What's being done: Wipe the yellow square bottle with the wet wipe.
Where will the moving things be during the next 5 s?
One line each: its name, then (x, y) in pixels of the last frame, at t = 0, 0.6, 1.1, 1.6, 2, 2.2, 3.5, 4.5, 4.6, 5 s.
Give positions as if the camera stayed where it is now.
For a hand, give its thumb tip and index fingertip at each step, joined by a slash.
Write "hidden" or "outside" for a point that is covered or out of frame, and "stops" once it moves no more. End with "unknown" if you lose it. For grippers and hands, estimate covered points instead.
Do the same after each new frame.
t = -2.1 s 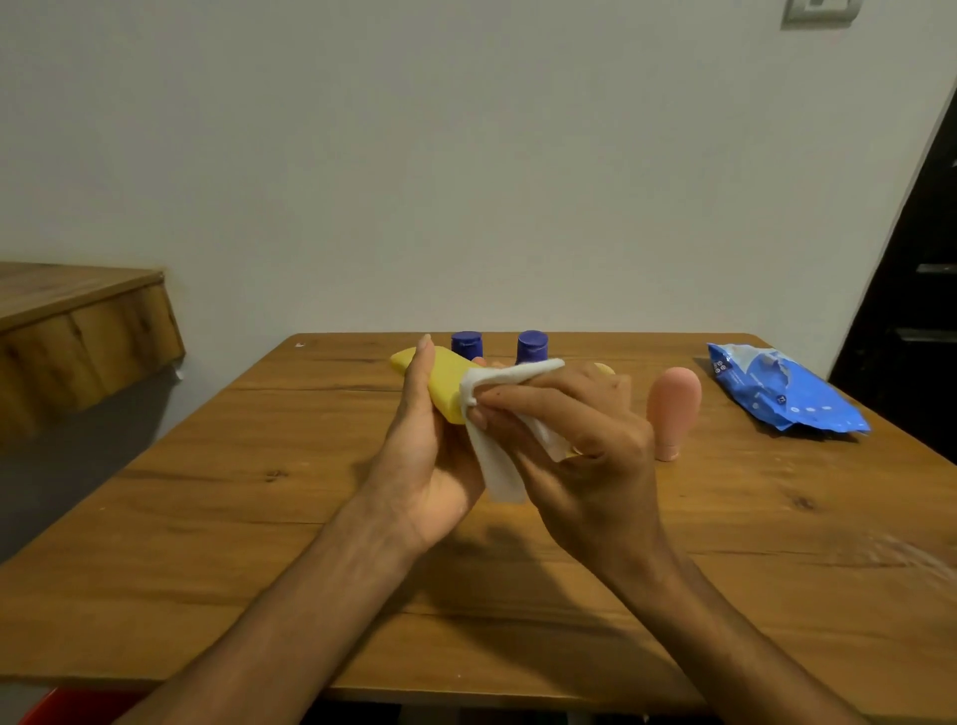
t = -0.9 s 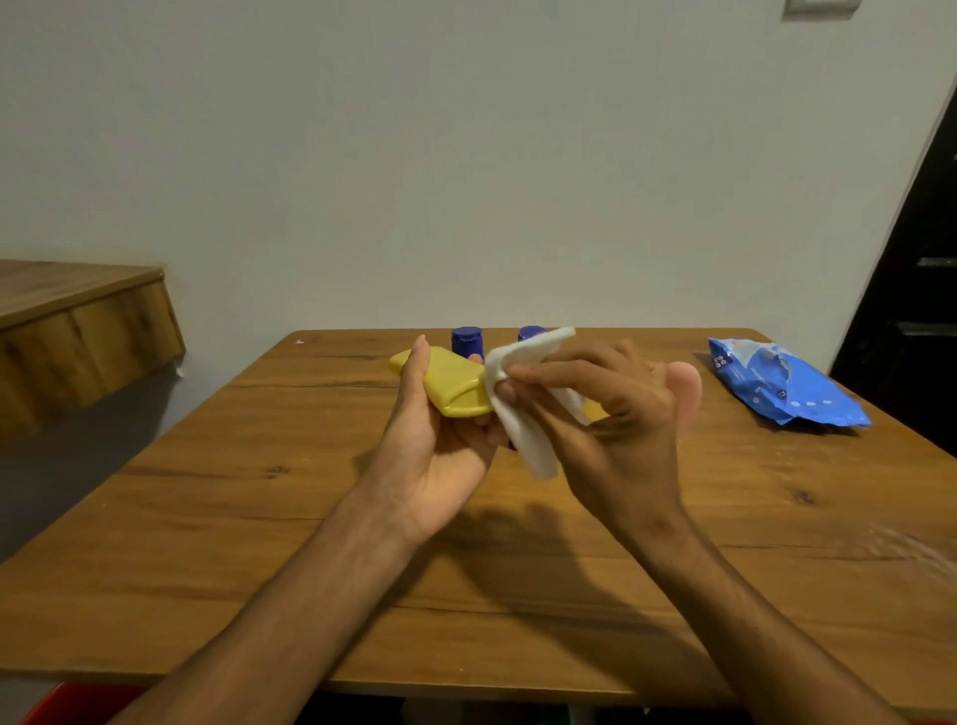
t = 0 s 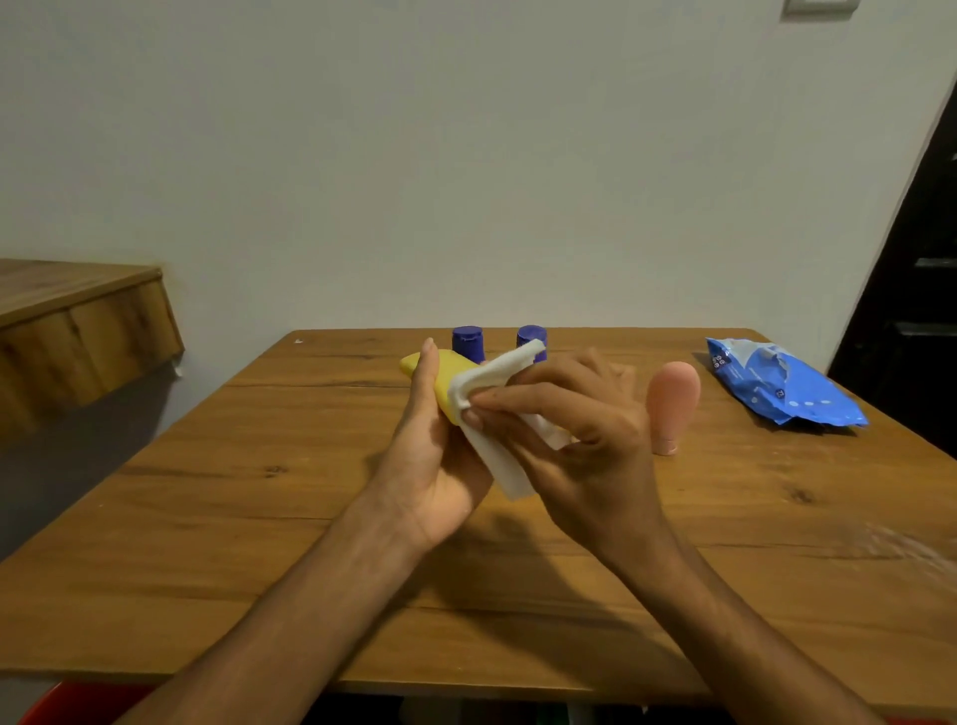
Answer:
yellow square bottle: (447, 380) (443, 370) (472, 387) (503, 411) (497, 414) (495, 414) (474, 434) (492, 422) stops
white wet wipe: (499, 414) (521, 393) (568, 357) (573, 355) (573, 379) (567, 382) (516, 409) (577, 376) (567, 381) (559, 396)
left hand: (437, 340)/(518, 367) (426, 322)/(497, 345) (517, 377)/(520, 378) (543, 439)/(541, 405) (518, 452)/(527, 405) (514, 447)/(529, 401) (495, 461)/(490, 420) unknown
right hand: (482, 417)/(482, 389) (507, 399)/(510, 367) (561, 342)/(568, 315) (561, 337)/(566, 307) (554, 360)/(553, 341) (541, 366)/(540, 350) (498, 415)/(495, 395) (559, 365)/(552, 345) (549, 376)/(542, 358) (544, 391)/(531, 375)

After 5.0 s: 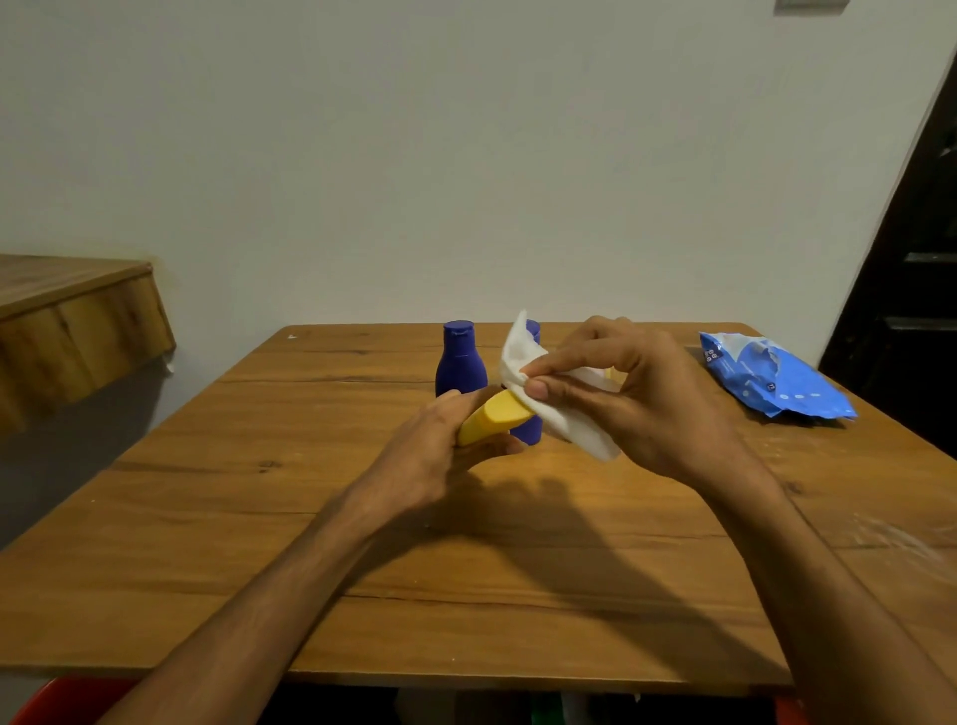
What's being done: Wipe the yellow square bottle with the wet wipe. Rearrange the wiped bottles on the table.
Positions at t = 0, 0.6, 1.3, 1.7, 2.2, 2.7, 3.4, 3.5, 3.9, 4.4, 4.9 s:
yellow square bottle: (490, 420) (476, 421) (475, 407) (490, 416) (488, 422) (398, 383) (396, 403) (393, 402) (386, 402) stops
white wet wipe: (550, 389) (513, 386) (523, 372) (533, 368) (537, 393) (519, 410) (485, 458) (486, 459) (485, 463) (482, 465) (518, 455)
left hand: (546, 437)/(539, 404) (498, 459)/(507, 402) (488, 452)/(510, 388) (515, 449)/(517, 399) (499, 458)/(518, 415) (432, 399)/(445, 380) (427, 415)/(415, 385) (426, 413)/(409, 383) (418, 414)/(402, 387) (417, 407)/(393, 369) (432, 355)/(378, 330)
right hand: (535, 384)/(523, 369) (496, 396)/(488, 373) (509, 373)/(503, 347) (521, 370)/(513, 347) (522, 378)/(515, 364) (500, 391)/(497, 380) (457, 444)/(456, 429) (458, 443)/(457, 428) (458, 448)/(455, 432) (456, 453)/(453, 438) (492, 437)/(492, 424)

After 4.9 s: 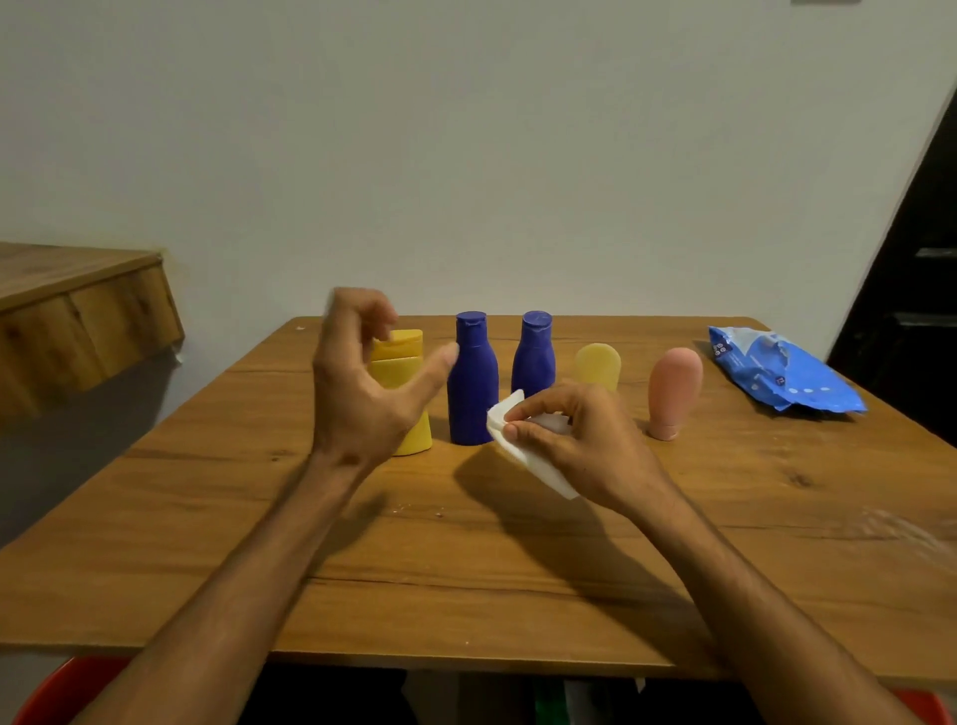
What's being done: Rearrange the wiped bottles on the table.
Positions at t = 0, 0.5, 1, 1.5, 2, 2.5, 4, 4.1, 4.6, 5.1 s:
white wet wipe: (528, 445) (741, 473) (895, 522) (874, 519) (874, 519) (874, 519) (874, 519) (874, 519) (874, 519) hidden
small pink squeeze bottle: (674, 392) (674, 392) (674, 392) (675, 391) (676, 391) (673, 375) (647, 323) stops
left hand: (447, 343)/(394, 318) (698, 423)/(697, 398) (811, 432)/(818, 410) (775, 391)/(791, 383) (686, 355)/(673, 323) (674, 352)/(668, 334) (633, 299)/(636, 281) (640, 291)/(636, 272) (635, 292)/(627, 281) (590, 361)/(585, 341)
right hand: (504, 426)/(504, 413) (728, 456)/(720, 448) (885, 497)/(865, 481) (833, 446)/(831, 417) (685, 375)/(688, 346) (685, 345)/(680, 332) (666, 301)/(664, 281) (670, 293)/(670, 272) (660, 300)/(646, 288) (606, 355)/(599, 343)

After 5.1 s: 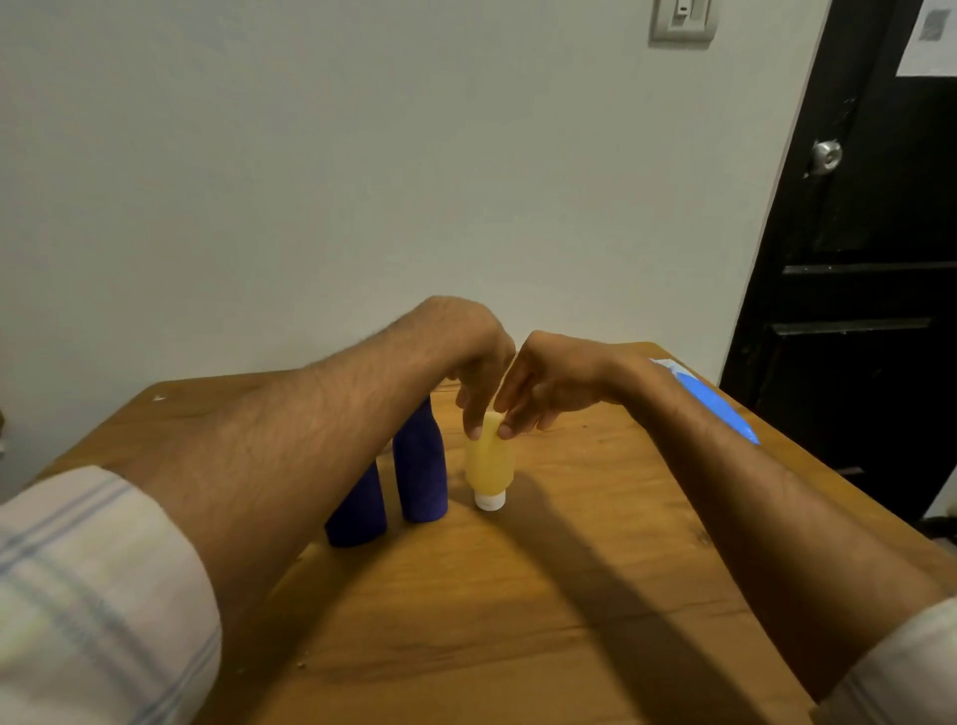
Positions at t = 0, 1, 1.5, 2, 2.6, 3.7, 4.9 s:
small pale yellow squeeze bottle with white cap: (489, 460) (483, 361) (476, 370) stops
slim dark blue bottle: (420, 460) (420, 460) (420, 460) (420, 460) (420, 460) (399, 366) (411, 382)
left hand: (481, 432)/(478, 405) (480, 344)/(464, 339) (479, 352)/(465, 345) (446, 329)/(438, 323) (383, 368)/(399, 361) (385, 328)/(383, 317) (398, 347)/(393, 331)
right hand: (497, 425)/(492, 407) (489, 339)/(482, 329) (484, 349)/(478, 340) (482, 313)/(479, 301) (434, 382)/(410, 371) (393, 328)/(393, 320) (407, 346)/(402, 332)

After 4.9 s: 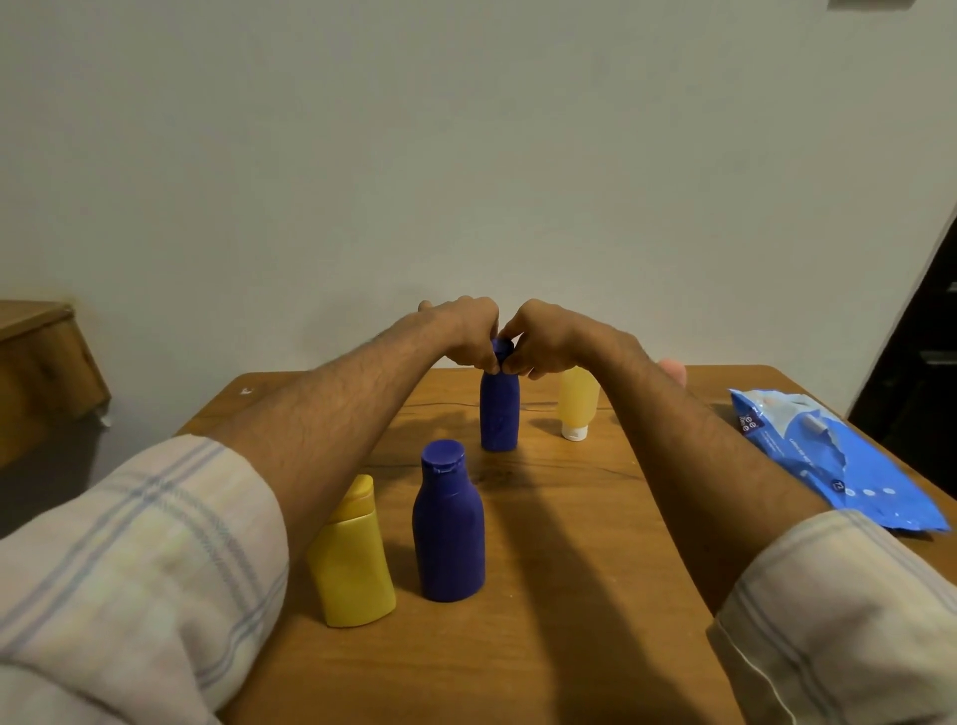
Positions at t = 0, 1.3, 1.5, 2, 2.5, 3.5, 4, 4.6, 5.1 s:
yellow square bottle: (350, 556) (350, 556) (350, 556) (350, 556) (350, 556) (350, 556) (350, 556) (353, 544) (327, 454)
wide dark blue bottle: (449, 525) (447, 530) (447, 526) (407, 407) (398, 402) stops
left hand: (497, 367)/(489, 347) (443, 485)/(430, 450) (451, 477)/(435, 445) (405, 361)/(399, 344) (393, 361)/(392, 348) (391, 368)/(383, 330) (334, 383)/(348, 371) (284, 546)/(317, 506) (300, 424)/(301, 405)
right hand: (507, 367)/(499, 348) (451, 486)/(449, 452) (444, 476)/(445, 450) (403, 363)/(404, 346) (393, 361)/(399, 345) (397, 363)/(403, 328) (401, 359)/(401, 343) (378, 510)/(356, 481) (319, 414)/(318, 397)

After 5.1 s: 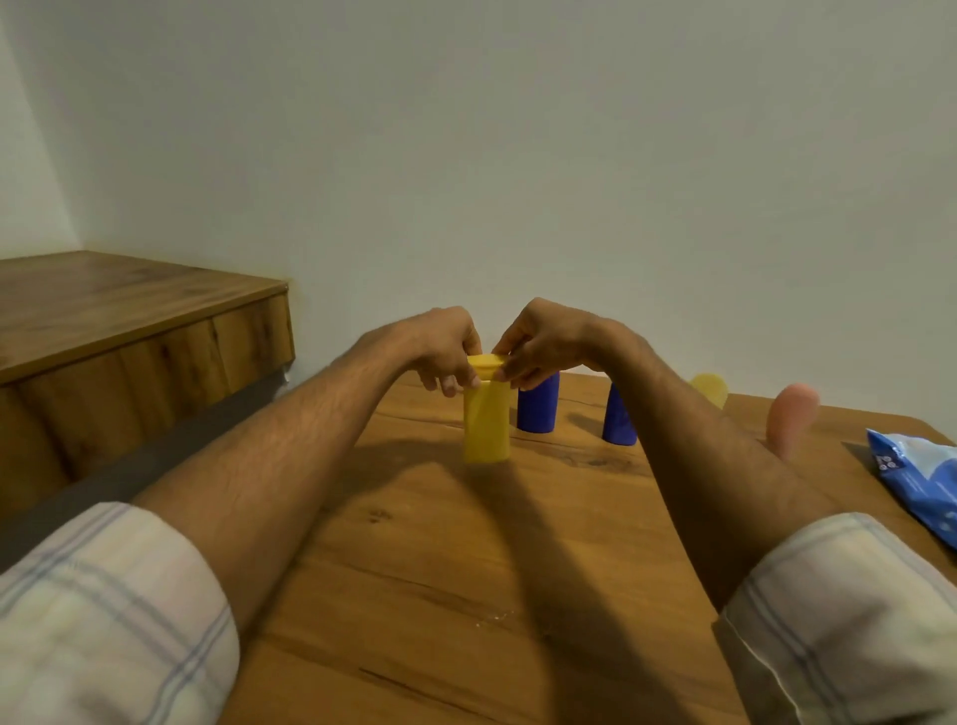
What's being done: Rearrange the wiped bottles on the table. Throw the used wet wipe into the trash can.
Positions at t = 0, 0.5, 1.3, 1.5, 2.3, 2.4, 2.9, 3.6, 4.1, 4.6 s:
yellow square bottle: (486, 411) (452, 386) (451, 383) (451, 383) (441, 375) (441, 375) (441, 375) (441, 375) hidden hidden
left hand: (482, 378)/(478, 366) (447, 352)/(447, 331) (440, 349)/(440, 325) (437, 352)/(439, 321) (527, 362)/(533, 318) (554, 372)/(559, 326) (701, 416)/(721, 382) outside outside outside
right hand: (499, 371)/(493, 361) (460, 347)/(462, 337) (457, 344)/(461, 327) (459, 344)/(462, 324) (546, 346)/(544, 326) (570, 350)/(567, 330) (733, 409)/(728, 401) outside outside outside

